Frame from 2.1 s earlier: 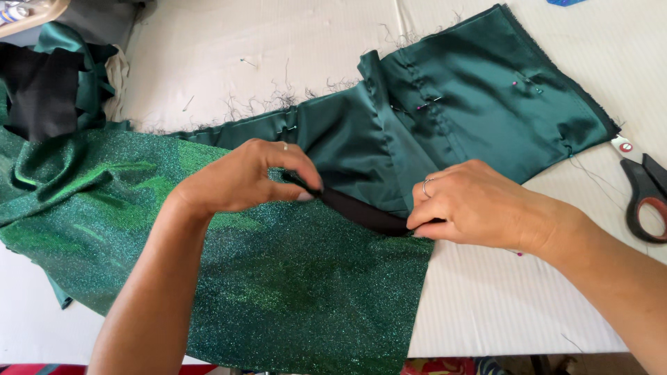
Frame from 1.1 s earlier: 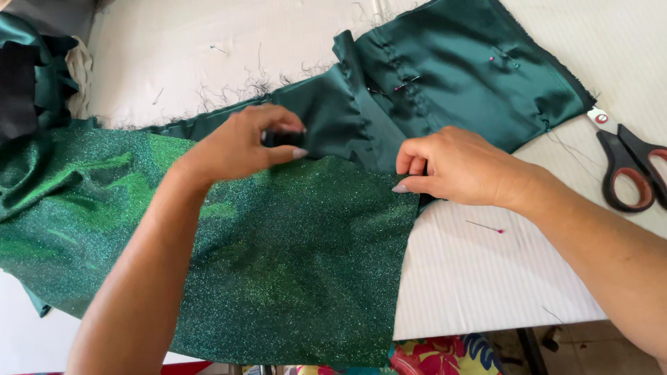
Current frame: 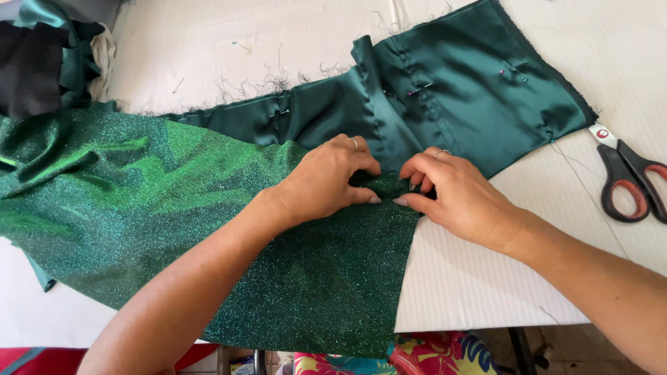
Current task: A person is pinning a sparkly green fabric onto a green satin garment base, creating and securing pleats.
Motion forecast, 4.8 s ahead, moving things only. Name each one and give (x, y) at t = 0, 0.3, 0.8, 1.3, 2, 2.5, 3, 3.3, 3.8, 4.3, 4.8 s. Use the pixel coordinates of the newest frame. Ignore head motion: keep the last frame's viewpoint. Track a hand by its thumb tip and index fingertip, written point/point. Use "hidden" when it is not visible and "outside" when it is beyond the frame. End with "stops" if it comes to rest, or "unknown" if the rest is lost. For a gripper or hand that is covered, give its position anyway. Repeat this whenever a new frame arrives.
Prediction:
sparkly green fabric: (208, 211) (207, 208) (202, 205) (204, 203) (193, 201) (202, 217) (195, 216) (194, 213) (193, 209) (188, 227) (192, 217)
left hand: (372, 199)/(374, 177) (370, 193)/(369, 179) (367, 195)/(367, 179) (375, 186)/(376, 170) (373, 191)/(370, 179) (310, 121)/(300, 132) (271, 166)/(272, 153) (266, 157)/(271, 145) (281, 142)/(241, 137) (227, 113)/(230, 136) (181, 127)/(189, 118)
right hand: (407, 201)/(403, 179) (408, 196)/(406, 184) (411, 194)/(408, 186) (408, 193)/(418, 180) (392, 187)/(392, 181) (397, 202)/(391, 198) (397, 203)/(392, 199) (398, 203)/(392, 199) (397, 204)/(391, 198) (397, 210)/(384, 192) (401, 214)/(390, 196)

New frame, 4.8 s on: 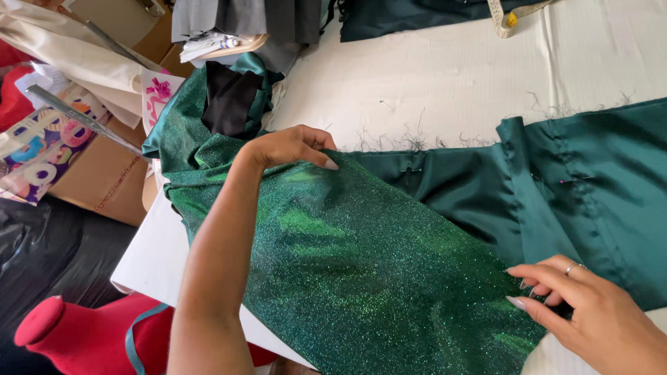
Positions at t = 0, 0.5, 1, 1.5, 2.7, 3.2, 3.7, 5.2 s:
left hand: (331, 169)/(338, 163) (297, 180)/(317, 165) (295, 159)/(287, 164) (338, 208)/(346, 200) (343, 216)/(340, 217) (342, 222)/(345, 209) (346, 215)/(331, 222) outside

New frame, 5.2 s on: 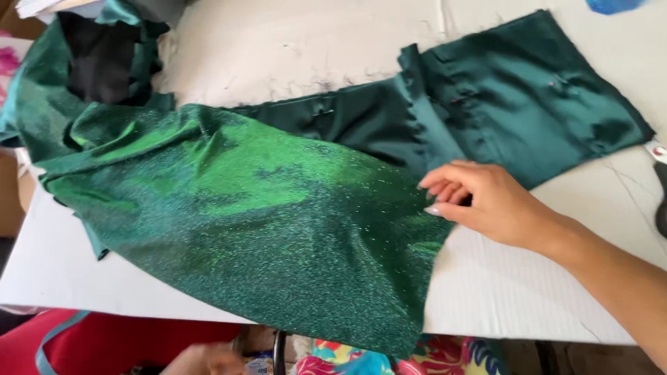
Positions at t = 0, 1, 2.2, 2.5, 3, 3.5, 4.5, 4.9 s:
sparkly green fabric: (235, 203) (247, 200) (242, 195) (242, 196) (243, 195) stops
left hand: (257, 372)/outside (416, 191)/(424, 179) (409, 191)/(394, 205) (421, 211)/(404, 190) (410, 190)/(405, 195) (408, 190)/(398, 202) (424, 218)/(421, 196) (419, 209)/(421, 201)
right hand: (432, 211)/(422, 191) (447, 196)/(446, 184) (422, 212)/(435, 196) (426, 204)/(443, 201) (434, 194)/(451, 202) (442, 194)/(457, 213) (444, 195)/(457, 213) (431, 206)/(453, 209)

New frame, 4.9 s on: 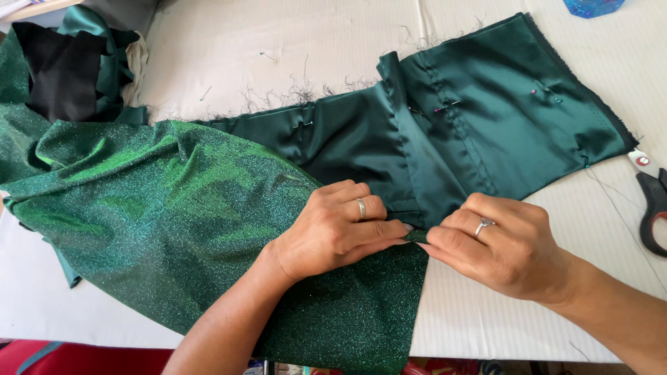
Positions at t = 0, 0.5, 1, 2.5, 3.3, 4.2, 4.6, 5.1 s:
sparkly green fabric: (219, 226) (218, 227) (217, 227) (222, 209) (219, 211) (209, 247) (201, 261) (221, 220)
left hand: (403, 238)/(406, 228) (399, 235)/(404, 229) (400, 231)/(405, 222) (409, 198)/(402, 195) (411, 201)/(393, 190) (398, 293)/(377, 259) outside (198, 339)/(202, 326)
right hand: (416, 231)/(439, 236) (411, 248)/(433, 230) (429, 238)/(429, 231) (439, 212)/(452, 224) (444, 197)/(461, 195) (418, 216)/(407, 208) (414, 227)/(409, 215) (416, 233)/(412, 211)

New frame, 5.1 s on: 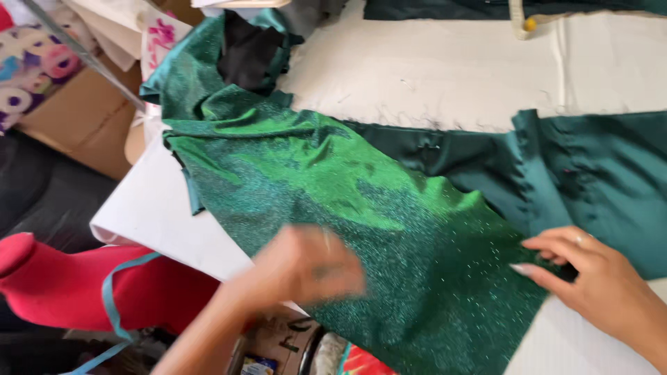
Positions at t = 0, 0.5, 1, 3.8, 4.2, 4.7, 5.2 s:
left hand: (359, 278)/(357, 271) (261, 111)/(259, 100) (256, 105)/(255, 92) (266, 119)/(274, 94) (266, 108)/(266, 99) (269, 87)/(270, 93) (275, 111)/(268, 92)
right hand: (528, 275)/(527, 254) (527, 282)/(527, 251) (524, 286)/(528, 256) (530, 290)/(530, 258) (528, 289)/(528, 256) (526, 281)/(528, 250) (525, 276)/(528, 247)

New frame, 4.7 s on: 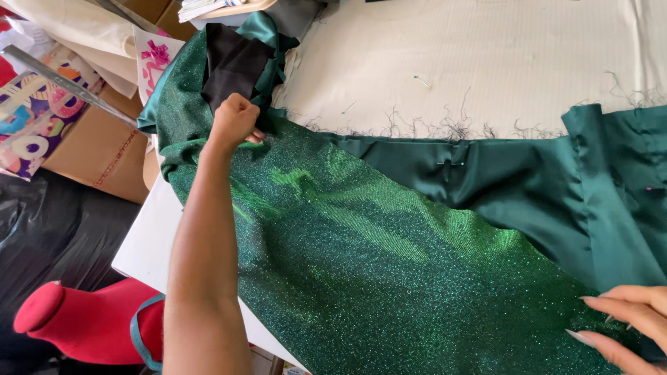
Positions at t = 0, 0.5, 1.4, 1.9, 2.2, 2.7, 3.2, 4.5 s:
sparkly green fabric: (339, 242) (340, 240) (341, 237) (343, 245) (342, 242) (336, 251) (334, 256) (316, 256)
left hand: (252, 115)/(253, 122) (268, 134)/(257, 114) (303, 160)/(270, 144) (255, 151)/(222, 139) (220, 152)/(221, 156) (198, 165)/(197, 162) (198, 177)/(197, 172) (246, 176)/(246, 166)

